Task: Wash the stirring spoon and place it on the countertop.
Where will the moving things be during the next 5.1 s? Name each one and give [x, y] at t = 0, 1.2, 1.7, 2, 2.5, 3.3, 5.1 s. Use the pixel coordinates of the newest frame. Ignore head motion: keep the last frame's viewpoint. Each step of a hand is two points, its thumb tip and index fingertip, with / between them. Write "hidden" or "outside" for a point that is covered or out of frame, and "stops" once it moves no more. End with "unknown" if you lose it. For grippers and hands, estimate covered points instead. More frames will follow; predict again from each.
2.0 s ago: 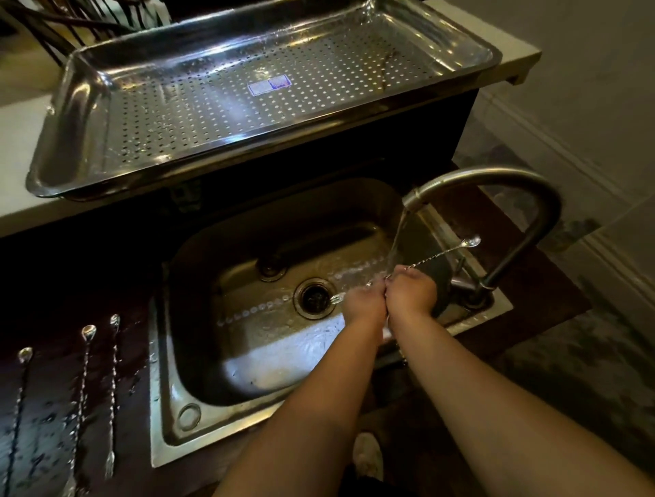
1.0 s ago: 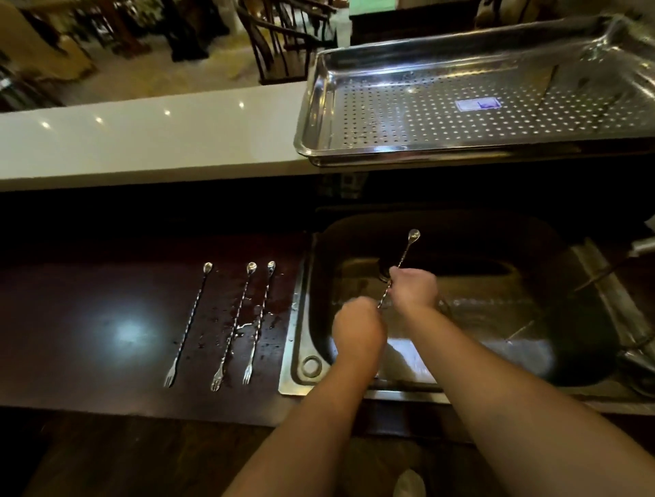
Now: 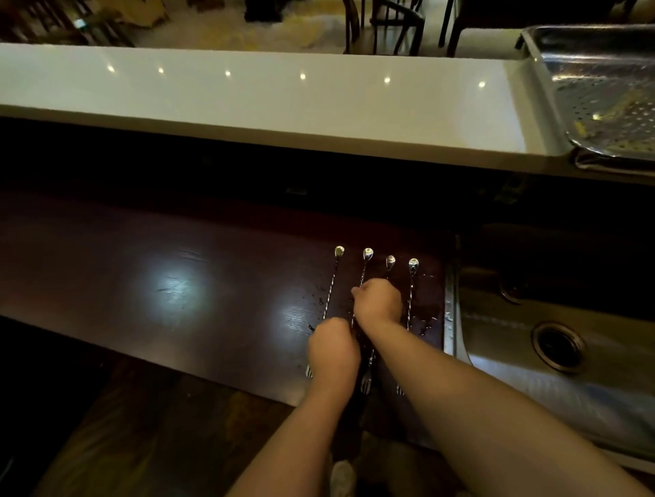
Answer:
twisted metal stirring spoon: [325, 309] [325, 314] [325, 313] [325, 313] [343, 295] [523, 314] [641, 369]
left hand: [343, 328]/[349, 333] [323, 322]/[314, 324] [314, 333]/[309, 339] [309, 333]/[308, 337] [334, 321]/[327, 325] [503, 334]/[499, 337] outside
right hand: [356, 287]/[356, 300] [338, 278]/[340, 289] [333, 293]/[336, 292] [330, 292]/[333, 293] [346, 276]/[351, 280] [546, 296]/[538, 304] outside

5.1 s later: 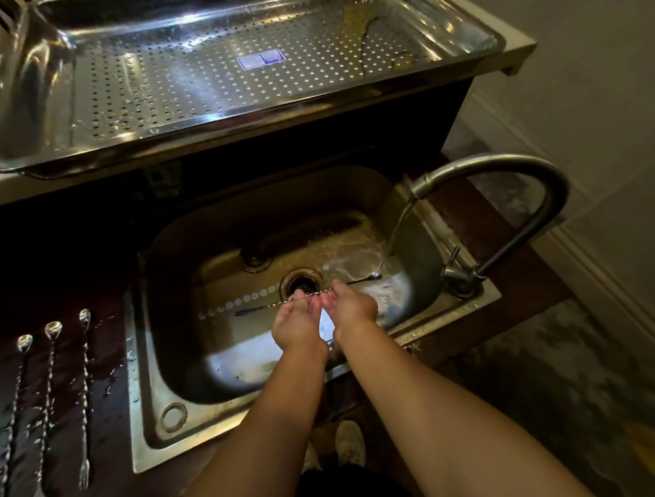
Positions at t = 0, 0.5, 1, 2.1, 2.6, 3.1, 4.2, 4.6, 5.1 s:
twisted metal stirring spoon: [309, 294] [306, 298] [329, 295] [461, 243] [389, 267] [287, 277] outside outside outside
left hand: [303, 295]/[306, 298] [302, 298]/[300, 299] [332, 301]/[330, 296] [438, 250]/[441, 250] [365, 280]/[376, 301] [271, 300]/[278, 301] outside outside outside
right hand: [333, 285]/[329, 291] [381, 275]/[380, 276] [344, 282]/[342, 291] [462, 237]/[442, 244] [385, 263]/[374, 267] [283, 275]/[279, 284] outside outside outside

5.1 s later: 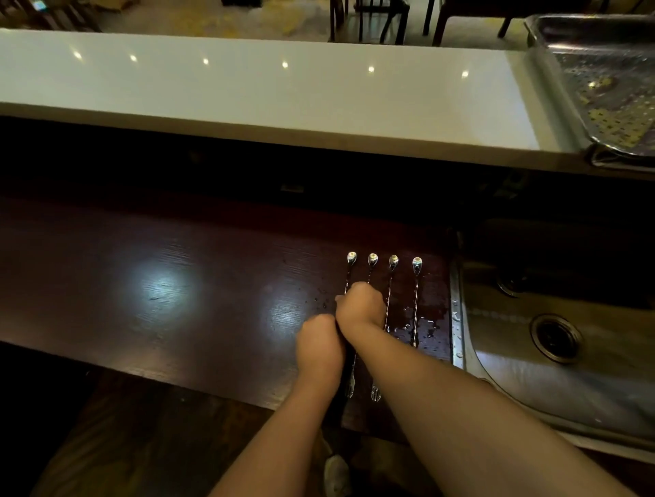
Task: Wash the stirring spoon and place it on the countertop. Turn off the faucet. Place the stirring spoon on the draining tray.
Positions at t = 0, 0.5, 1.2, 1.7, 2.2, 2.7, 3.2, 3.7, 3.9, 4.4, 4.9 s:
twisted metal stirring spoon: [360, 326] [360, 326] [360, 326] [360, 326] [360, 326] [360, 326] [360, 326] [360, 326] [360, 326] [360, 326] [378, 323]
twisted metal stirring spoon: [341, 314] [340, 321] [340, 321] [340, 321] [340, 321] [340, 321] [340, 321] [340, 321] [340, 321] [346, 321] [375, 323]
twisted metal stirring spoon: [416, 326] [416, 326] [416, 326] [416, 326] [416, 326] [416, 326] [416, 326] [416, 326] [416, 326] [415, 326] [384, 324]
left hand: [325, 327]/[334, 333] [398, 302]/[392, 278] outside outside outside outside outside/[644, 367] [450, 321]/[428, 300] [384, 312]/[363, 294] [345, 316]/[349, 309] [378, 315]/[385, 307]
right hand: [346, 295]/[349, 300] [416, 269]/[413, 281] outside outside outside outside outside [535, 331]/[527, 318] [462, 316]/[460, 303] [417, 322]/[416, 321] [387, 320]/[381, 320]

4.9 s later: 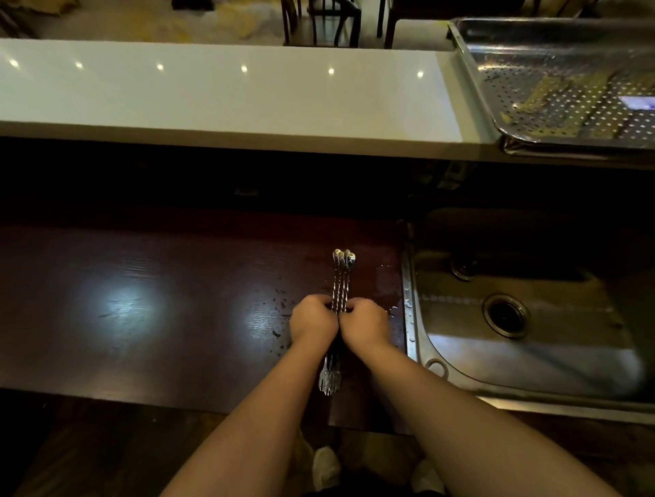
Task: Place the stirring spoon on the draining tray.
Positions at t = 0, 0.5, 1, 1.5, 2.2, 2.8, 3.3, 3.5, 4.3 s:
twisted metal stirring spoon: [336, 318] [337, 317] [338, 317] [354, 310] [551, 285] outside outside [637, 115] [574, 107]
twisted metal stirring spoon: [333, 318] [335, 317] [336, 316] [352, 310] [549, 285] outside outside [639, 114] [577, 105]
twisted metal stirring spoon: [338, 318] [338, 317] [339, 317] [356, 311] [553, 286] outside outside [647, 113] [586, 104]
twisted metal stirring spoon: [341, 318] [339, 317] [341, 317] [358, 311] [547, 285] outside [648, 125] [626, 120] [548, 111]
left hand: [334, 310]/[341, 301] [329, 306]/[330, 315] [329, 308]/[336, 315] [354, 304]/[358, 298] [544, 285]/[571, 286] outside [648, 123]/outside [629, 108]/outside [582, 92]/[575, 89]
right hand: [343, 314]/[338, 314] [343, 315]/[331, 320] [342, 316]/[333, 314] [355, 307]/[352, 303] [556, 273]/[546, 286] outside [649, 108]/outside [632, 92]/[640, 101] [561, 92]/[558, 101]

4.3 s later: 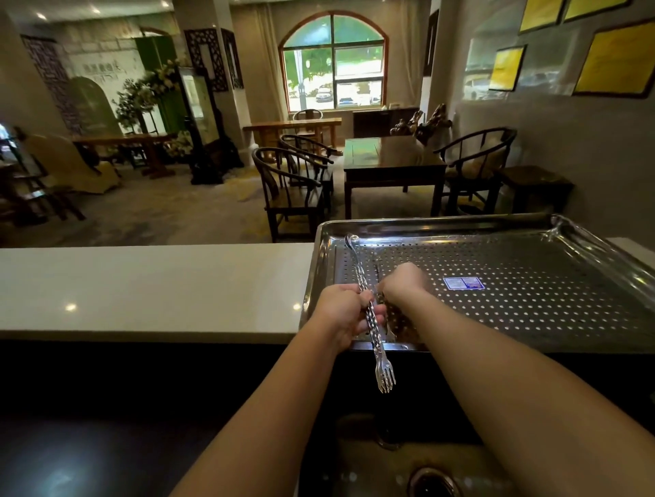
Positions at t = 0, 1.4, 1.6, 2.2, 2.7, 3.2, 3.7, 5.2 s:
twisted metal stirring spoon: [368, 307] [376, 311] [374, 311] [375, 312] [376, 313] [381, 311] [399, 296] [459, 289]
twisted metal stirring spoon: [367, 307] [374, 310] [373, 311] [373, 312] [374, 313] [378, 311] stops
twisted metal stirring spoon: [370, 307] [379, 311] [386, 306] [416, 296] stops
left hand: [368, 297]/[370, 293] [375, 298]/[383, 295] [374, 299]/[381, 295] [377, 299]/[379, 296] [379, 299]/[382, 296] [383, 296]/[385, 292] stops
right hand: [385, 283]/[386, 289] [372, 308]/[382, 311] [378, 304]/[390, 308] [416, 288]/[423, 296] [426, 289]/[431, 295] [372, 303]/[384, 311] [397, 299]/[404, 306] [378, 312]/[388, 324]

